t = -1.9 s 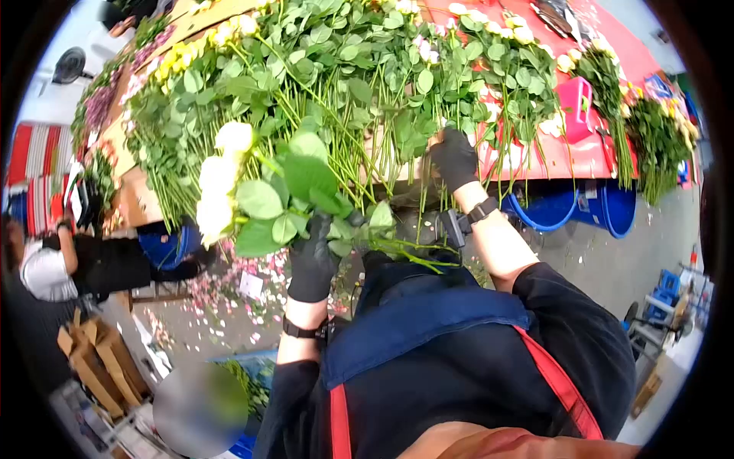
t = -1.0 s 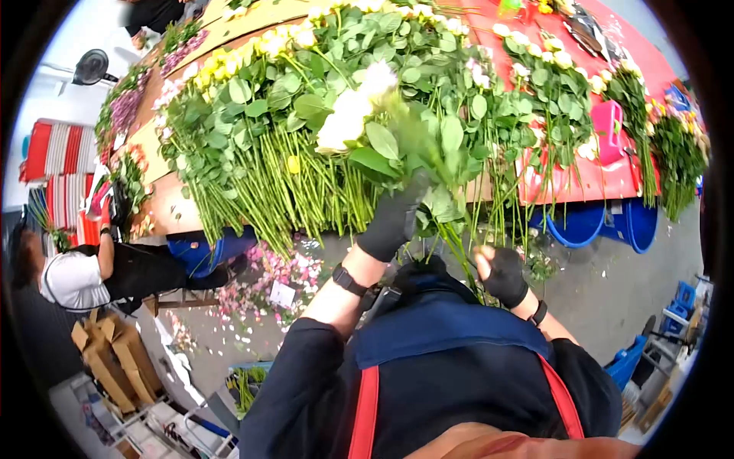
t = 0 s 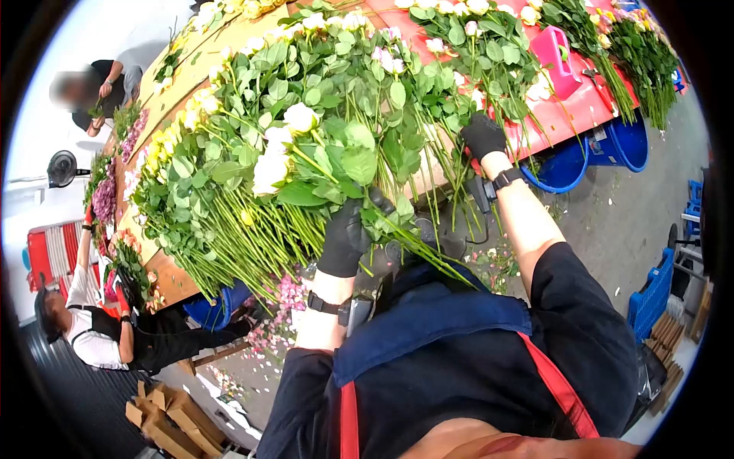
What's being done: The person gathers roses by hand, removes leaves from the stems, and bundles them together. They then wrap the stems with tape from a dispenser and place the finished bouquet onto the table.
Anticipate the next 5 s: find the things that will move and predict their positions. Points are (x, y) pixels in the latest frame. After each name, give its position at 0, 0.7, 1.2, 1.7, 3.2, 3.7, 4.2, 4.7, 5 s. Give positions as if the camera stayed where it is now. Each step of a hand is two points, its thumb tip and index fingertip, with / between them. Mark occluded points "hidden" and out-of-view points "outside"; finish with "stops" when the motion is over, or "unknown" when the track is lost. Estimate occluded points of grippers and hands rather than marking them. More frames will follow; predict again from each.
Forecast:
mixed rose bouquet: (335, 178) (358, 167) (350, 192) (287, 260) (195, 292) (216, 284) (221, 311) (214, 310) (204, 317)
small peach rosebud stem: hidden hidden hidden hidden hidden hidden (213, 289) (206, 301) (191, 300)
left hand: (353, 192)/(369, 187) (394, 201)/(393, 177) (383, 214)/(393, 203) (313, 279)/(334, 270) (203, 291)/(214, 295) (224, 284)/(233, 278) (228, 308)/(238, 299) (222, 321)/(232, 304) (206, 334)/(217, 321)
right hand: (467, 127)/(474, 126) (471, 170)/(477, 161) (439, 237)/(432, 220) (388, 299)/(387, 284) (238, 221)/(239, 209) (288, 118)/(278, 101) (261, 290)/(263, 277) (257, 328)/(265, 319) (242, 336)/(246, 326)

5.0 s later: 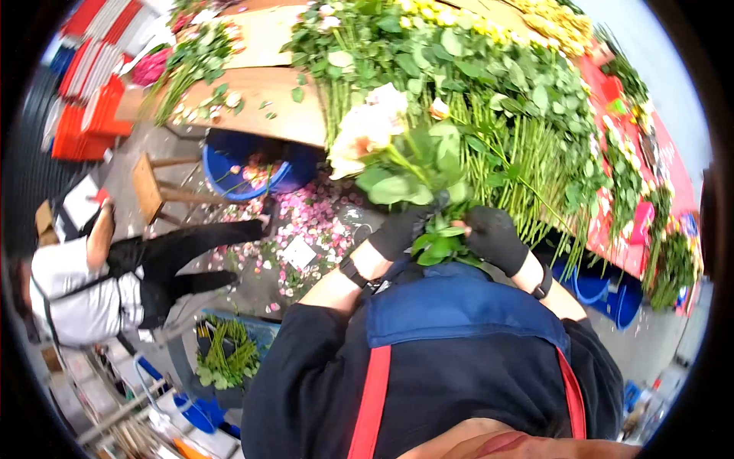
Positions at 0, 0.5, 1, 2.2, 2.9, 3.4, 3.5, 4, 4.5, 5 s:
mixed rose bouquet: (419, 172) (381, 174) (361, 172) (304, 153) (309, 163) (288, 163) (280, 166) (266, 158) (261, 162) (268, 153)
left hand: (444, 193)/(457, 191) (408, 199)/(419, 186) (382, 199)/(393, 180) (324, 173)/(339, 158) (300, 172)/(321, 161) (290, 175)/(307, 167) (276, 175)/(298, 167) (269, 168)/(293, 159) (275, 171)/(295, 164) (284, 157)/(305, 150)
right hand: (460, 229)/(466, 221) (517, 172)/(522, 170) (455, 98)/(470, 107) (469, 98)/(477, 103) (389, 215)/(393, 217) (350, 203)/(358, 196) (339, 203)/(347, 195) (323, 186)/(323, 178) (352, 111)/(364, 109) (384, 114)/(390, 116)

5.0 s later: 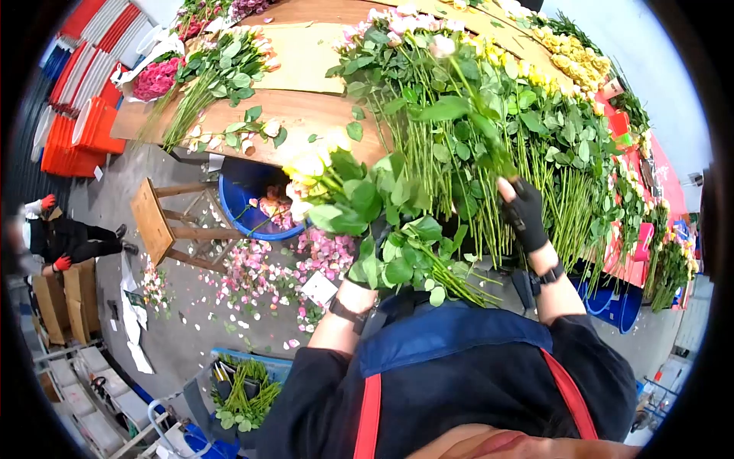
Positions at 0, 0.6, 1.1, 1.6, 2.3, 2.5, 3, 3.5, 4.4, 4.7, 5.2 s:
mixed rose bouquet: (367, 212) (483, 231) (584, 286) (624, 261) (634, 243) (633, 246) (645, 269) (637, 245) (645, 293) (641, 269) (660, 238)
left hand: (395, 221)/(411, 212) (509, 247)/(518, 240) (603, 303)/(606, 301) (627, 308)/(623, 308) (650, 271)/(648, 270) (647, 269)/(645, 265) (656, 284)/(654, 276) (654, 260)/(653, 258) (660, 294)/(654, 293) (653, 287)/(653, 275) (671, 280)/(676, 277)
right hand: (501, 183)/(502, 184) (563, 306)/(565, 297) (596, 337)/(601, 326) (619, 328)/(625, 317) (654, 265)/(653, 266) (649, 255)/(648, 256) (652, 275)/(653, 268) (647, 270)/(646, 268) (656, 284)/(658, 274) (658, 289)/(656, 284) (661, 296)/(664, 291)

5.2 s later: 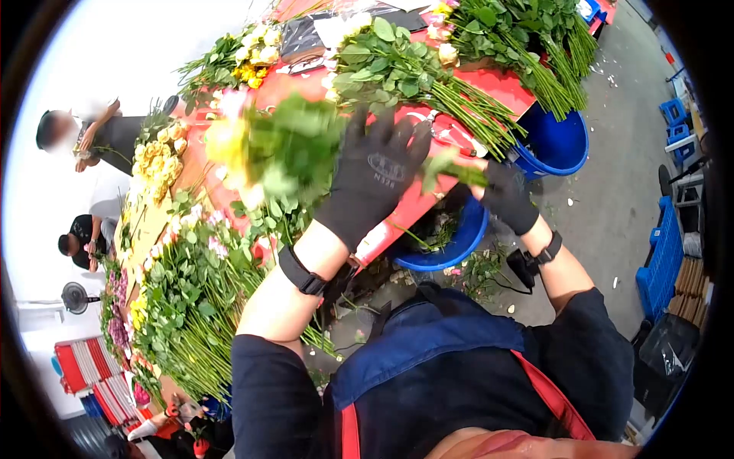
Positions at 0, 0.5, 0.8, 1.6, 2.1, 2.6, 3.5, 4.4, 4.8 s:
mixed rose bouquet: (315, 149) (412, 69) (400, 69) (405, 74) stops
mixed rose bouquet: hidden hidden (283, 214) (267, 228) (266, 217) (256, 242) (223, 335) (200, 383) (201, 372)
left hand: (408, 169)/(417, 135) (353, 247)/(342, 229) (303, 285)/(289, 278) (274, 277)/(282, 279) (306, 267)/(306, 267) (266, 249)/(267, 234) (243, 342)/(247, 333) (206, 379)/(215, 368) (210, 370)/(220, 361)
right hand: (474, 186)/(474, 162) (466, 98)/(469, 91) (432, 108)/(436, 98) (294, 246)/(295, 240) (276, 219)/(288, 219) (355, 286)/(348, 272) (280, 355)/(276, 343) (247, 313)/(255, 311) (252, 297)/(256, 286)

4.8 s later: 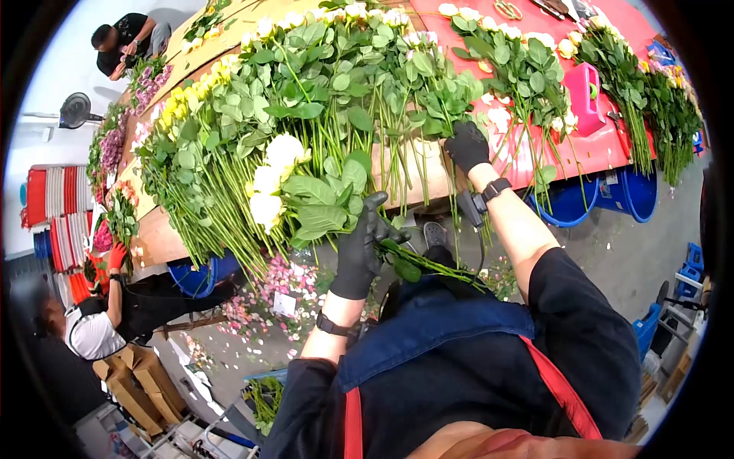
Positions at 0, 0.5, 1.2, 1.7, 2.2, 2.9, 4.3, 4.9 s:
mixed rose bouquet: (327, 207) (365, 174) (381, 174) (281, 249) (228, 255) (220, 257) (187, 292) (183, 296)
left hand: (366, 206)/(385, 197) (421, 192)/(421, 173) (433, 199)/(437, 193) (306, 235)/(326, 254) (251, 248)/(262, 262) (242, 264)/(245, 251) (199, 302)/(205, 293) (202, 305)/(206, 293)
right hand: (446, 139)/(457, 131) (517, 164)/(509, 154) (461, 245)/(450, 222) (417, 156)/(424, 152) (376, 134)/(381, 128) (310, 122)/(310, 120) (231, 313)/(232, 304) (240, 160)/(253, 151)

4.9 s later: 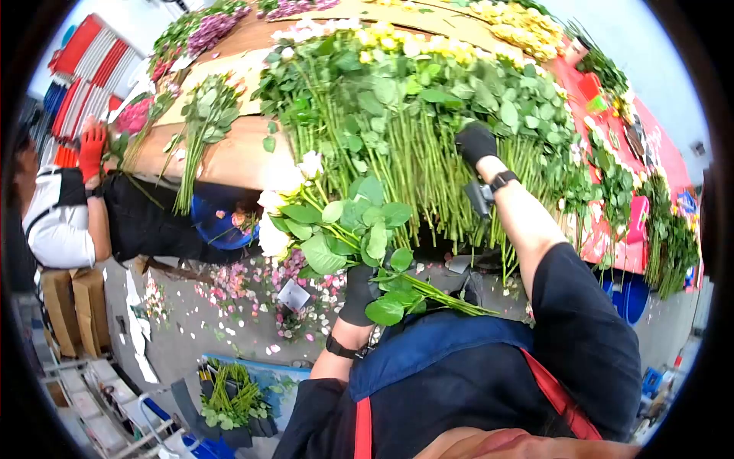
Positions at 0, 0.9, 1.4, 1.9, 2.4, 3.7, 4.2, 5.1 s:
mixed rose bouquet: (350, 235) (320, 244) (331, 242) (312, 257) (197, 227) (269, 209) (423, 206) (655, 278)
left hand: (386, 260)/(397, 247) (360, 253)/(365, 239) (358, 254)/(367, 243) (345, 263)/(356, 250) (209, 223)/(220, 211) (293, 203)/(311, 189) (451, 228)/(469, 224) (645, 290)/(649, 293)
right hand: (457, 134)/(468, 135) (432, 222)/(437, 222) (400, 271)/(400, 261) (434, 232)/(442, 222) (431, 129)/(436, 113) (417, 240)/(415, 233) (504, 279)/(503, 268) (639, 310)/(646, 300)

